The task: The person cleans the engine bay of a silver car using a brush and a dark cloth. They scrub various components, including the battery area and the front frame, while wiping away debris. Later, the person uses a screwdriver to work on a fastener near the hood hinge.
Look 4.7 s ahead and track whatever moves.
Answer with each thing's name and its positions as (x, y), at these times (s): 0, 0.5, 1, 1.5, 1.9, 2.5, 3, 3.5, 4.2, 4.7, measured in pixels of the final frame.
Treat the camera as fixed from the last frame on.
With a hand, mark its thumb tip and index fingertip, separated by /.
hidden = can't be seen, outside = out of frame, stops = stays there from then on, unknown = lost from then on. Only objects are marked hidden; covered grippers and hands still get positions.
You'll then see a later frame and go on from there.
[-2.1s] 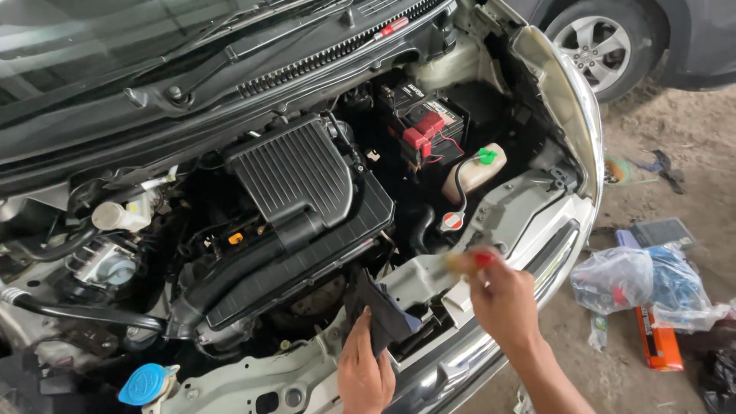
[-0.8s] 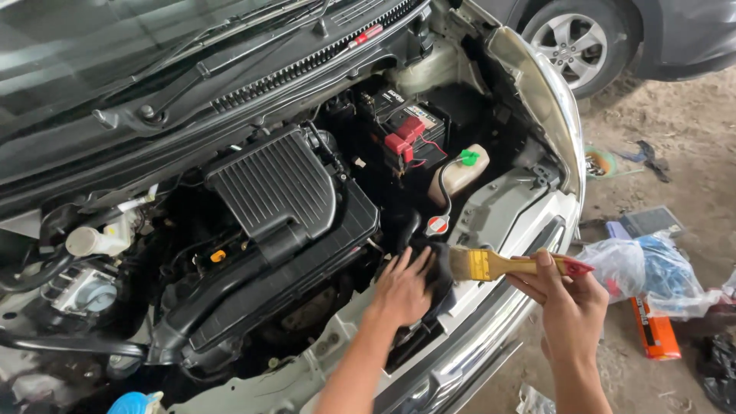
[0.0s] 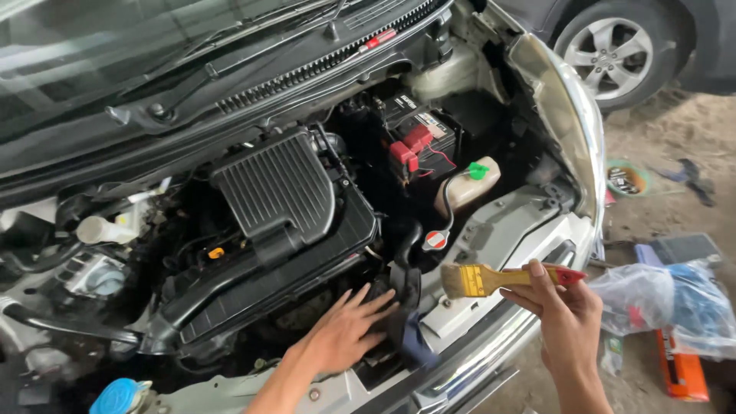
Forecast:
yellow paintbrush with red tip: (506, 278) (492, 290) (493, 290) (484, 286) (486, 288) (479, 295) (480, 300) (488, 307) (286, 344) (254, 397)
dark cloth: (405, 313) (431, 305) (443, 304) (425, 322) (379, 319) (388, 314) (393, 315) (421, 323) (218, 361) (200, 375)
left hand: (384, 334)/(398, 305) (417, 304)/(425, 280) (427, 299)/(434, 274) (416, 306)/(426, 280) (361, 341)/(367, 305) (370, 337)/(378, 304) (372, 333)/(380, 301) (410, 314)/(417, 289) (194, 397)/(214, 386) (190, 406)/(189, 375)
right hand: (533, 266)/(524, 268) (519, 279)/(510, 278) (522, 276)/(512, 280) (514, 274)/(505, 279) (516, 274)/(508, 279) (507, 280)/(499, 284) (507, 286)/(499, 289) (516, 294)/(506, 298) (305, 351)/(295, 356) (246, 398)/(246, 404)

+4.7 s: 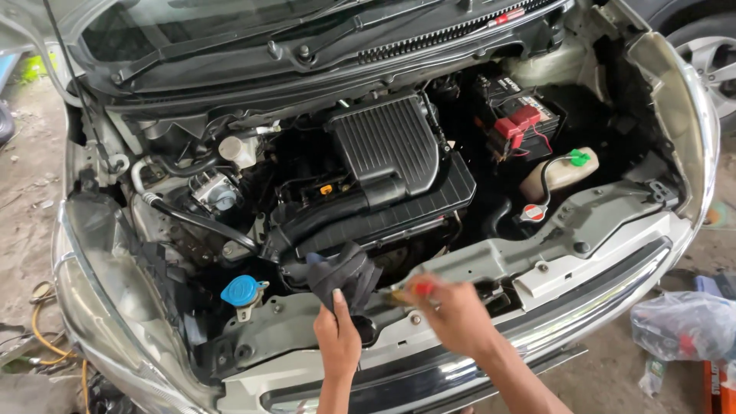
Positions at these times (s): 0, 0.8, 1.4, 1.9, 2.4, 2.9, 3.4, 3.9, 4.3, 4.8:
yellow paintbrush with red tip: (412, 293) (407, 288) (450, 286) (436, 297) (386, 315) (394, 310) (388, 288) (403, 286) (387, 298) (499, 264)
dark cloth: (343, 277) (352, 282) (351, 282) (347, 284) (316, 285) (315, 283) (310, 283) (310, 281) (318, 279) (443, 294)
left hand: (339, 298)/(330, 277) (346, 297)/(354, 313) (345, 299)/(353, 288) (339, 301)/(350, 293) (312, 306)/(319, 291) (311, 303)/(312, 280) (307, 306)/(316, 290) (308, 306)/(311, 286) (316, 302)/(319, 280) (441, 309)/(438, 269)
right hand: (408, 292)/(402, 299) (419, 278)/(416, 294) (459, 284)/(448, 281) (439, 298)/(434, 297) (393, 302)/(396, 306) (410, 295)/(404, 296) (401, 276)/(397, 281) (419, 274)/(416, 307) (405, 289)/(398, 291) (530, 259)/(522, 263)

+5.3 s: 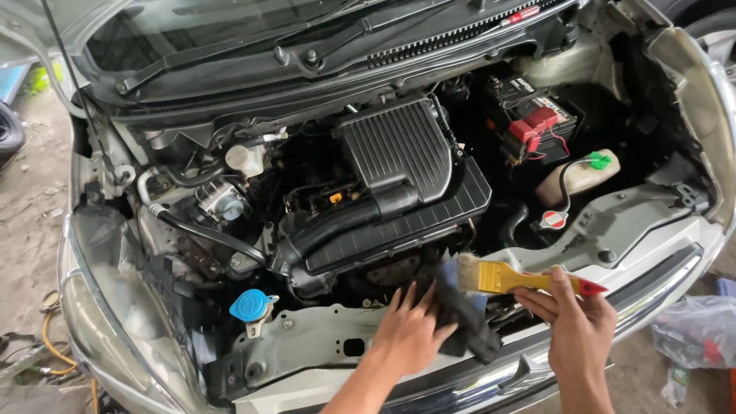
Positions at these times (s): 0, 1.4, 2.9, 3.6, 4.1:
yellow paintbrush with red tip: (523, 279) (537, 294) (454, 312) (410, 306) (286, 320)
dark cloth: (460, 310) (459, 295) (383, 316) (299, 348) (224, 323)
left hand: (455, 323)/(449, 289) (446, 292)/(439, 260) (365, 320)/(374, 309) (267, 360)/(279, 336) (214, 358)/(210, 330)
right hand: (556, 272)/(544, 274) (572, 284)/(559, 287) (481, 308)/(473, 304) (429, 317)/(421, 295) (285, 317)/(286, 323)

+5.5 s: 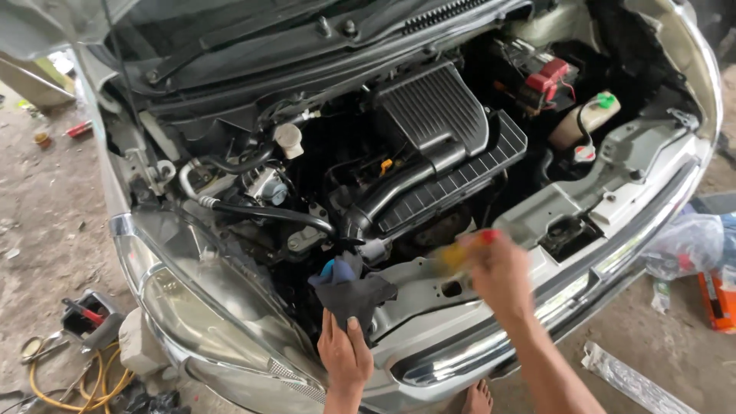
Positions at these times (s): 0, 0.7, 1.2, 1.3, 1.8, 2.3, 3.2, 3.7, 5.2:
yellow paintbrush with red tip: (463, 251) (504, 278) (485, 278) (462, 293) (465, 292) (434, 313) (592, 340) (594, 323) (545, 315)
dark cloth: (351, 294) (364, 295) (368, 295) (368, 296) (369, 298) (345, 293) (469, 265) (519, 258) (356, 305)
left hand: (353, 324)/(338, 298) (361, 323)/(352, 297) (362, 321)/(357, 297) (365, 323)/(357, 297) (367, 325)/(361, 302) (329, 318)/(329, 294) (484, 285)/(482, 266) (485, 324)/(532, 276) (391, 310)/(358, 309)
right hand: (475, 254)/(466, 250) (515, 287)/(505, 281) (488, 281)/(482, 267) (457, 290)/(458, 302) (473, 300)/(473, 314) (435, 320)/(428, 316) (626, 329)/(606, 326) (631, 313)/(613, 311) (579, 298)/(562, 299)

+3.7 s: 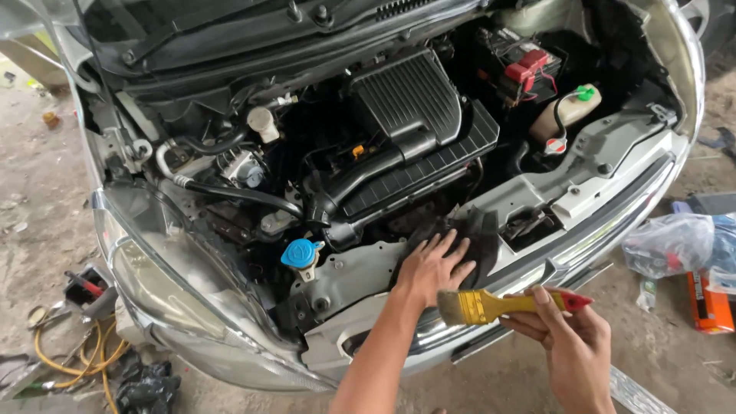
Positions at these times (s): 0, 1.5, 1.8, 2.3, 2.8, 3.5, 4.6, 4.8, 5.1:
yellow paintbrush with red tip: (508, 304) (468, 292) (445, 299) (450, 308) (426, 312) (393, 290) (428, 149) (421, 96) (363, 1)
dark cloth: (466, 244) (306, 277) (309, 273) (331, 279) (333, 278) (334, 265) (424, 144) (421, 92) outside
left hand: (430, 306)/(476, 261) (335, 286)/(305, 284) (332, 289)/(319, 286) (335, 309)/(328, 296) (326, 303)/(321, 292) (336, 277)/(326, 283) (412, 124)/(419, 124) (418, 68)/(386, 87) outside
right hand: (540, 295)/(528, 293) (495, 279)/(483, 280) (466, 283)/(454, 287) (472, 292)/(464, 296) (445, 297)/(435, 306) (404, 280)/(398, 275) (460, 152)/(447, 134) (472, 89)/(451, 77) outside

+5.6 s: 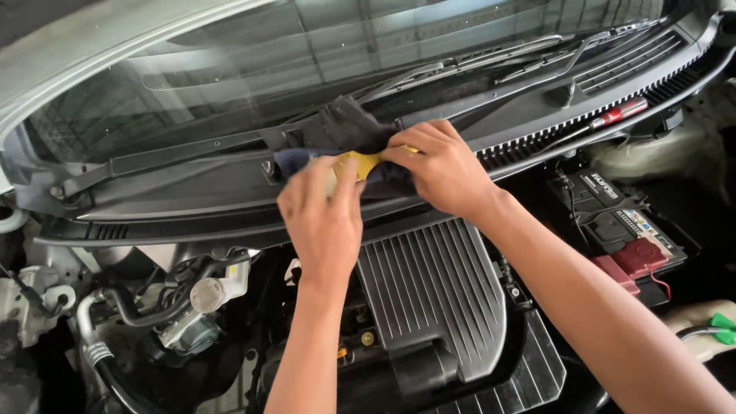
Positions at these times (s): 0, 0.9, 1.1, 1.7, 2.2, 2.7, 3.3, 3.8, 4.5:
red-handled screwdriver: (605, 118) (605, 118) (621, 117) (625, 118) (572, 213) outside outside outside outside
left hand: (360, 177)/(353, 164) (579, 170)/(563, 141) (592, 162)/(576, 138) (582, 154)/(572, 144) (549, 187)/(554, 169) outside outside outside outside
right hand: (410, 153)/(388, 157) (644, 97)/(675, 83) (623, 110)/(651, 95) (638, 101)/(673, 85) (623, 211)/(612, 231) outside outside outside outside

